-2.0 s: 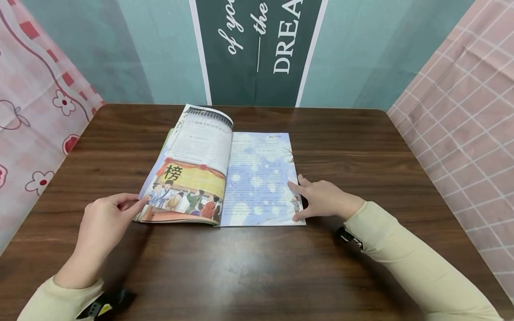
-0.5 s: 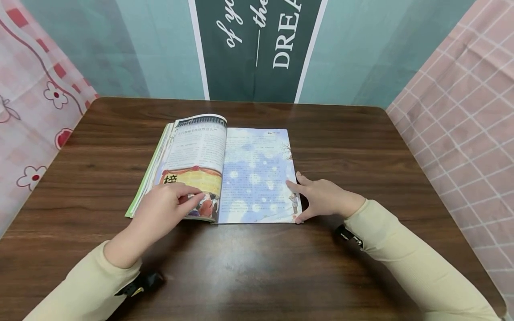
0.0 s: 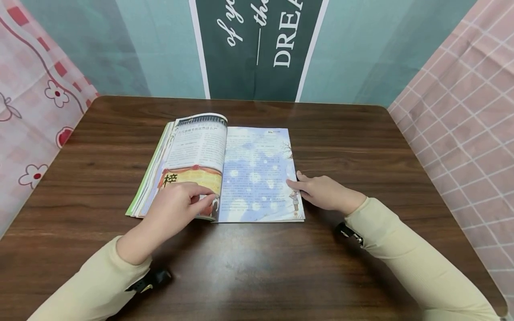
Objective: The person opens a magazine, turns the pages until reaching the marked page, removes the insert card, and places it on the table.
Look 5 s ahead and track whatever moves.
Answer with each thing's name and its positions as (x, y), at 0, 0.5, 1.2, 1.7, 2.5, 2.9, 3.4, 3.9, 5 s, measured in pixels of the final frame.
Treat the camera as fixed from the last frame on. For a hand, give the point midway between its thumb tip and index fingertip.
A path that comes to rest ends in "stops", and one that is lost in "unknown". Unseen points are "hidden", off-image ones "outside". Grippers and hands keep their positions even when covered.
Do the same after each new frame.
left hand: (218, 199) (282, 199) (301, 203) (286, 202) (196, 176) (164, 179) (138, 186) (139, 206) (159, 192)
right hand: (300, 189) (298, 189) (295, 190) (300, 182) (297, 197) stops

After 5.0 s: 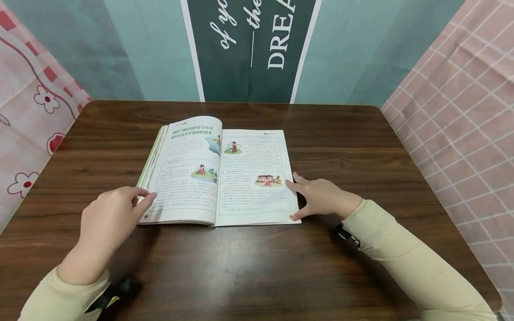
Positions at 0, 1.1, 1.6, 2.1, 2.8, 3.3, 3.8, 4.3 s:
left hand: (153, 197) (228, 199) (240, 204) (262, 217) (277, 186) (239, 172) (178, 179) (125, 197)
right hand: (295, 200) (295, 200) (293, 191) (292, 187) (302, 176) (293, 198) (293, 202) (293, 202)

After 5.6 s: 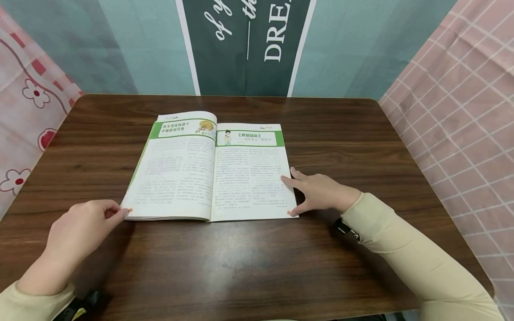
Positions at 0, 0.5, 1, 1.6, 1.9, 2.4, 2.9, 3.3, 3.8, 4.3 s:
left hand: (129, 215) (133, 219) (143, 210) (173, 216) (205, 210) (262, 191) (296, 180) (288, 184) (276, 176) (229, 165)
right hand: (291, 197) (293, 198) (292, 198) (294, 185) (294, 184) (290, 184) (292, 180) (289, 183) (294, 175) (293, 186)

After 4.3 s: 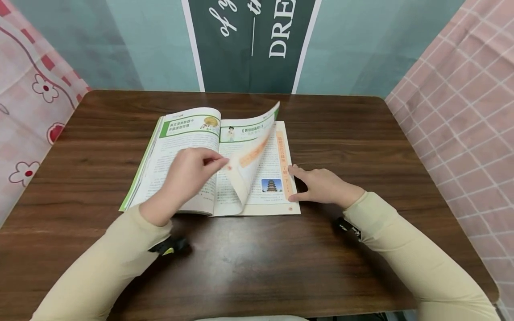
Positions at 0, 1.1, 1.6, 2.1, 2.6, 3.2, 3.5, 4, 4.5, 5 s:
left hand: (231, 162) (144, 180) (134, 191) (133, 205) (136, 205) (146, 196) (163, 190) (260, 166) (290, 176) (277, 176)
right hand: (295, 184) (295, 192) (294, 193) (294, 192) (293, 190) (295, 179) (297, 177) (291, 179) (294, 179) (291, 170)

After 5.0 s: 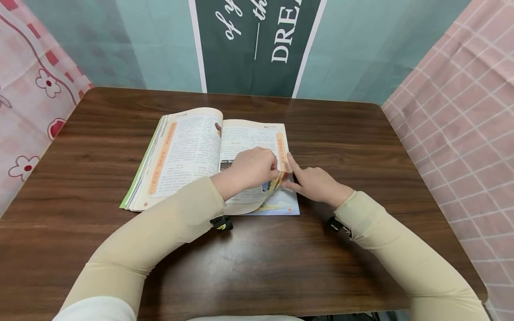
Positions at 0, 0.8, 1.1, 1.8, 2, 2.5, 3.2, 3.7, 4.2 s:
white card with yellow sun: hidden hidden hidden (237, 158) (237, 158) (237, 158) (234, 156) (237, 155) (273, 151)
left hand: (278, 176) (222, 163) (202, 160) (149, 172) (136, 182) (125, 200) (125, 210) (130, 213) (131, 213)
right hand: (291, 171) (292, 184) (293, 186) (292, 188) (292, 188) (293, 180) (253, 151) (257, 149) (295, 148)

